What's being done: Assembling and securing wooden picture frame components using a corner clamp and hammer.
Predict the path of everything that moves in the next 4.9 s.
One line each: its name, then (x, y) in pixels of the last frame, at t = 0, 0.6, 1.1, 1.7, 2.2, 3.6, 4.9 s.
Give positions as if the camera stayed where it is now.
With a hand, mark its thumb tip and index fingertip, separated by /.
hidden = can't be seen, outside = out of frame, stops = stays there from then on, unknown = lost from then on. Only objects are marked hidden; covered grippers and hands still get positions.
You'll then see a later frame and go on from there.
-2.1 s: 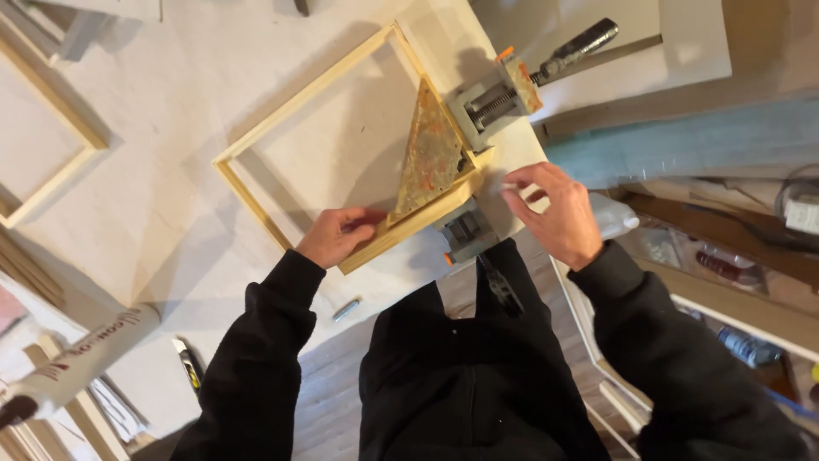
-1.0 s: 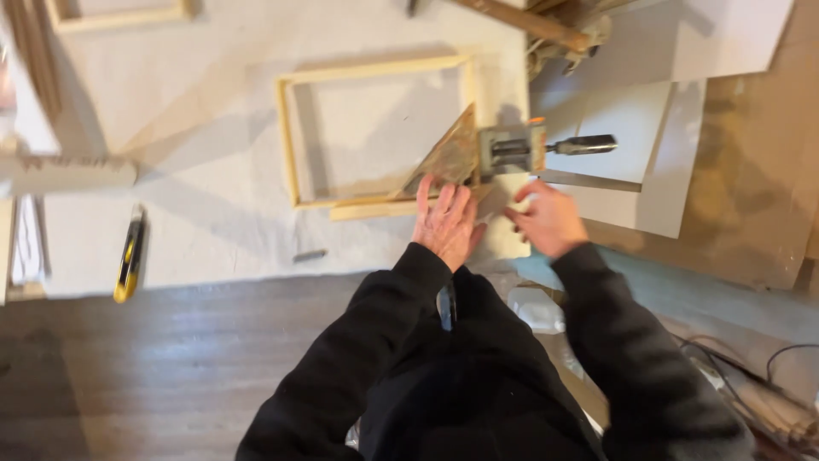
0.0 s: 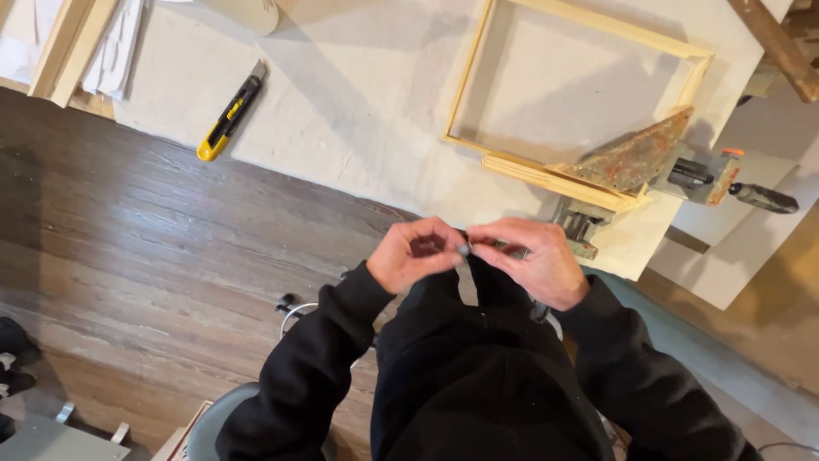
grey strip of V-nails: (454, 250) (473, 274) (482, 291) (469, 283) (471, 280) (436, 179) (422, 169)
single small V-nail: hidden hidden hidden hidden hidden (574, 253) (682, 193)
left hand: (455, 256)/(457, 244) (469, 283)/(475, 274) (476, 301)/(482, 295) (459, 294)/(468, 285) (470, 290)/(476, 283) (447, 189)/(446, 177) (677, 204)/(681, 196)
right hand: (480, 250)/(474, 224) (491, 277)/(482, 266) (498, 296)/(492, 287) (497, 284)/(504, 287) (489, 295)/(478, 279) (588, 256)/(581, 255) (697, 201)/(692, 192)

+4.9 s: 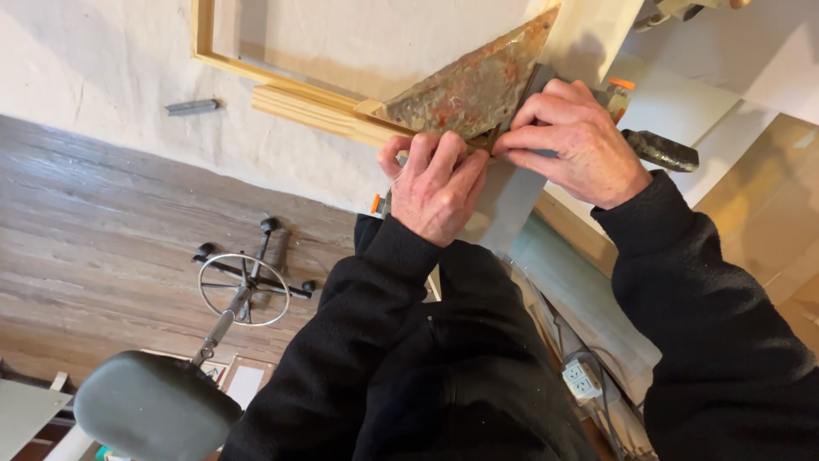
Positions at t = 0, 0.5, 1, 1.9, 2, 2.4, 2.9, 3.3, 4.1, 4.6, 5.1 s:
wooden-handled hammer: hidden hidden outside (534, 258) (526, 257) (511, 260) (511, 259) (525, 255) (526, 265) (569, 307) (504, 264)
left hand: (481, 164)/(481, 153) (477, 160)/(477, 159) (475, 163)/(476, 165) (469, 169)/(466, 170) (467, 170)/(466, 170) (466, 172)/(464, 167) (465, 170)/(460, 171) (464, 171)/(459, 171) (461, 164)/(458, 162) (468, 173)/(467, 82) (458, 175)/(470, 79)

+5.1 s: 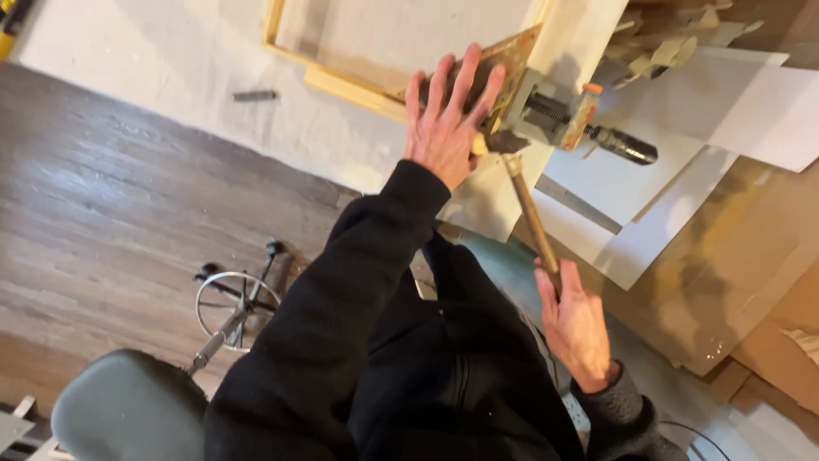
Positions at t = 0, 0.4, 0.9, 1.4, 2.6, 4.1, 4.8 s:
wooden-handled hammer: (529, 209) (533, 214) (583, 216) (536, 197) outside outside outside
black clamp screw handle: (624, 145) (624, 145) (624, 145) (624, 145) (624, 145) (640, 154) (643, 152)
left hand: (475, 163)/(498, 69) (472, 156)/(495, 68) (467, 138)/(489, 65) (468, 146)/(491, 67) (487, 171)/(506, 79) (418, 272)/(400, 259) (390, 254)/(419, 267)
right hand: (545, 280)/(551, 266) (546, 272)/(553, 260) (554, 276)/(561, 261) (550, 266)/(556, 252) (667, 44)/(683, 17) (648, 146)/(627, 184) (642, 153)/(645, 147)

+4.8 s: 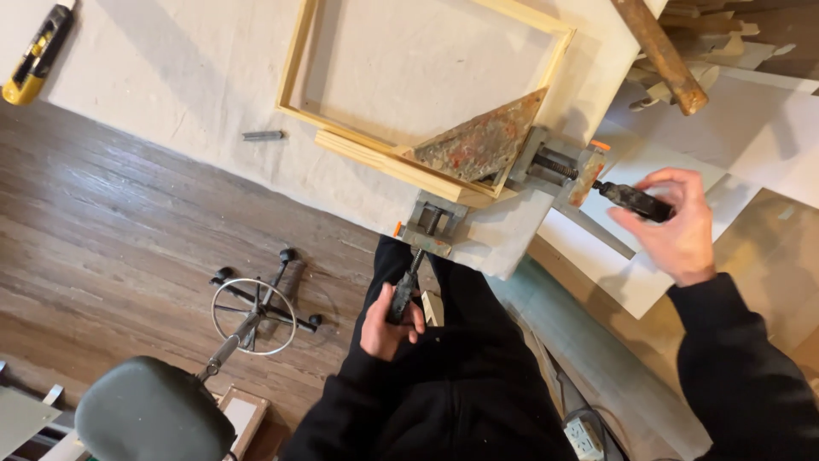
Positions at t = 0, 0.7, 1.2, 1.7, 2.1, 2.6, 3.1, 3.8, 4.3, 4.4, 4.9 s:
light wooden picture frame: (422, 77) (422, 77) (422, 77) (422, 77) (418, 70) (409, 55) (335, 147) (286, 284) (287, 317) (286, 316) (303, 267)
paint-stained triangular block: (484, 141) (484, 141) (485, 130) (466, 88) (405, 104) stops
left hand: (388, 288)/(416, 301) (390, 283)/(397, 272) (459, 194)/(441, 128) (449, 145)/(431, 67) (391, 141)/(381, 104) (339, 115)/(337, 63) (137, 237)/(57, 124) outside outside outside outside
right hand: (636, 200)/(641, 191) (643, 196)/(625, 194) (693, 191)/(659, 195) (685, 157)/(678, 149) (565, 32)/outside outside (709, 155)/(680, 30) unknown

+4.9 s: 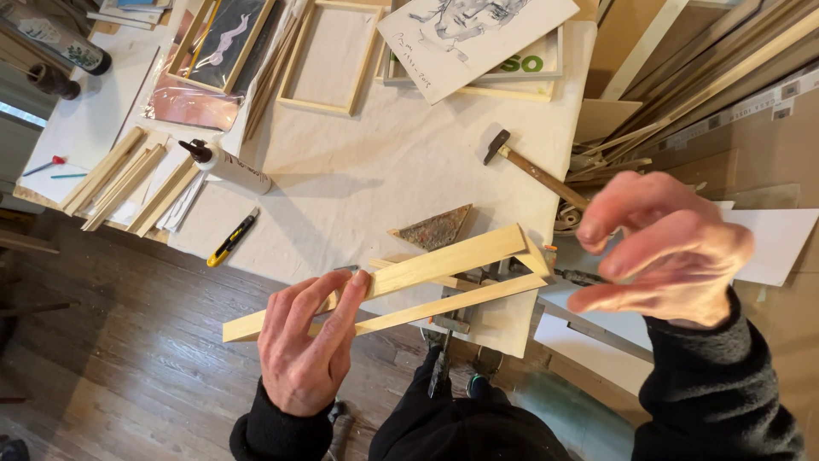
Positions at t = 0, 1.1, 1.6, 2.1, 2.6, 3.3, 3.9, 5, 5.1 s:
light wooden picture frame: (390, 284) (427, 199) (415, 187) (398, 181) (384, 178) (373, 173) (373, 101) (346, 25) (346, 25)
left hand: (350, 309)/(361, 274) (341, 240)/(329, 201) (328, 231)/(320, 190) (313, 227)/(299, 186) (303, 235)/(283, 193) (300, 231)/(279, 193) (341, 160)/(316, 128) (329, 64)/(311, 52) (329, 65)/(311, 52)
right hand: (586, 304)/(606, 266) (528, 288)/(524, 253) (536, 279)/(523, 224) (514, 308)/(523, 255) (525, 304)/(538, 278) (519, 293)/(529, 272) (456, 170)/(458, 161) (392, 69)/(397, 65) (392, 71)/(397, 67)

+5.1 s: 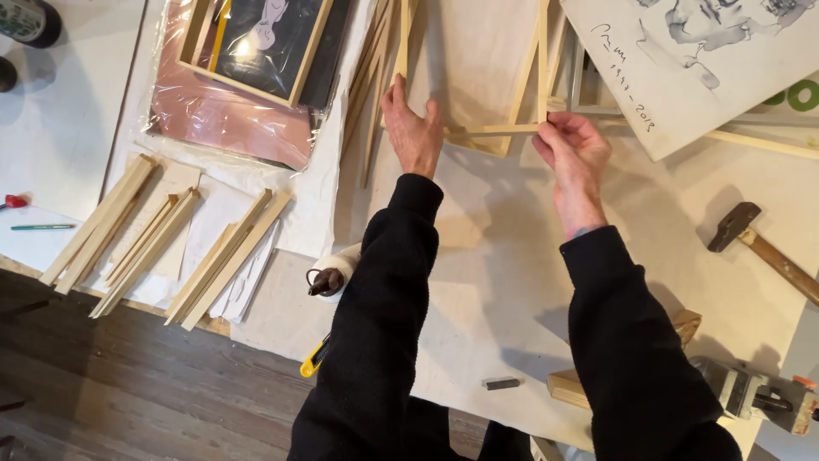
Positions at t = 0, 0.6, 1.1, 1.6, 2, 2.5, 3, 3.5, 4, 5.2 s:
light wooden picture frame: (471, 45) (454, 100) stops
bundle of wooden frame strips: (227, 259) (227, 259) (227, 259) (234, 248) (275, 366) (456, 290) (466, 312) stops
yellow and black utility knife: (315, 359) (315, 359) (315, 359) (315, 359) (315, 359) (315, 359) (315, 359) (340, 317) outside outside
left hand: (432, 103)/(398, 77) (516, 305)/(520, 270) (243, 308)/(183, 280) (237, 284)/(211, 260) (271, 415)/(247, 384) (442, 335)/(421, 303) (478, 393)/(480, 385) (339, 332)/(328, 314) outside (701, 458)/(733, 445)
right hand: (545, 128)/(555, 121) (533, 177)/(540, 162) (560, 308)/(558, 300) (543, 354)/(539, 336) (568, 383)/(564, 363) (637, 452)/(629, 430) outside outside outside outside

